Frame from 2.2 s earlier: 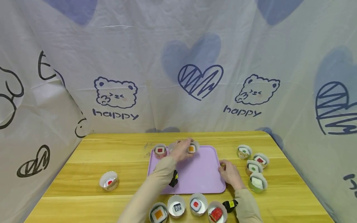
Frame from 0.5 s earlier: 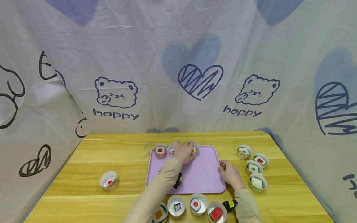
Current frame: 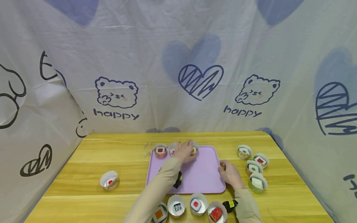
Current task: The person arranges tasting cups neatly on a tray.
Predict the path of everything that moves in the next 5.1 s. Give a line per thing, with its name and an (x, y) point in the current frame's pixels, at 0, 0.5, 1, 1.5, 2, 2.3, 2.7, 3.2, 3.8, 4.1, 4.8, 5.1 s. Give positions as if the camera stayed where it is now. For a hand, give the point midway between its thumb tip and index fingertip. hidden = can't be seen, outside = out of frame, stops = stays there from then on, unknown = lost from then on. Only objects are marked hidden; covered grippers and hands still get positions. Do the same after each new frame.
left hand: (192, 147) (193, 145) (193, 144) (189, 146) (174, 151) (162, 156) (146, 163) (132, 167) (125, 172) (122, 174) (118, 178) (118, 177)

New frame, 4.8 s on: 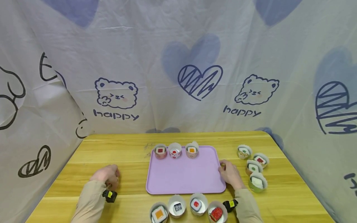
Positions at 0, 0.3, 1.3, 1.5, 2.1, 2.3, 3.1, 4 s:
paper cup with red-dot sushi: (112, 181) (112, 180) (118, 161) (121, 159) (132, 155) (138, 154) (156, 155) (172, 152)
left hand: (118, 178) (118, 177) (125, 159) (127, 156) (136, 151) (142, 151) (158, 152) (174, 151)

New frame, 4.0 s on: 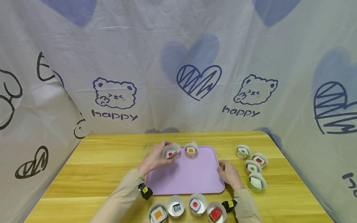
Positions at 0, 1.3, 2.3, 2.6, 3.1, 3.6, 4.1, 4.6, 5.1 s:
paper cup with red-dot sushi: (171, 152) (198, 143) (207, 146) (206, 148) stops
left hand: (173, 151) (200, 141) (207, 143) (205, 145) (205, 147) (206, 147) (205, 146) (190, 149) (149, 161)

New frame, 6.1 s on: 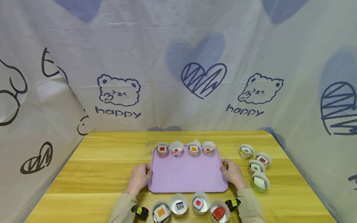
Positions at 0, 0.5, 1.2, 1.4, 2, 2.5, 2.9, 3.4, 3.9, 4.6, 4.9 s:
paper cup with green-centered sushi: (247, 151) (247, 151) (247, 151) (247, 151) (247, 151) (247, 151) (247, 151) (246, 151) (244, 151) (239, 147) (236, 146)
right hand: (219, 161) (219, 161) (226, 150) (230, 144) (238, 143) (237, 147) (237, 148) (238, 149) (238, 150) (232, 146) (229, 144)

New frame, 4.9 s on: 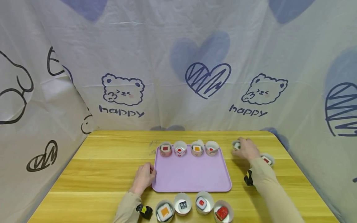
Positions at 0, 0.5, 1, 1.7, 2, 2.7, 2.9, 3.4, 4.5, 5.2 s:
paper cup with green-centered sushi: (239, 146) (233, 144) (221, 141) (203, 142) (194, 145) (176, 151) (172, 153) (167, 156) (166, 161) (166, 161)
right hand: (232, 144) (226, 143) (214, 141) (196, 143) (190, 146) (173, 151) (170, 152) (165, 154) (165, 159) (164, 159)

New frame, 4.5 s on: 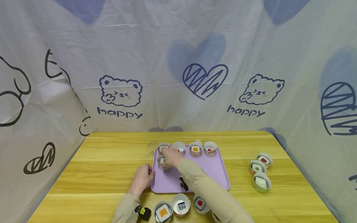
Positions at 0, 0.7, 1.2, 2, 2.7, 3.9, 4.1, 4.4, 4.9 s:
right hand: (163, 160) (162, 160) (162, 158) (174, 155) (199, 151) (248, 158) (248, 158) stops

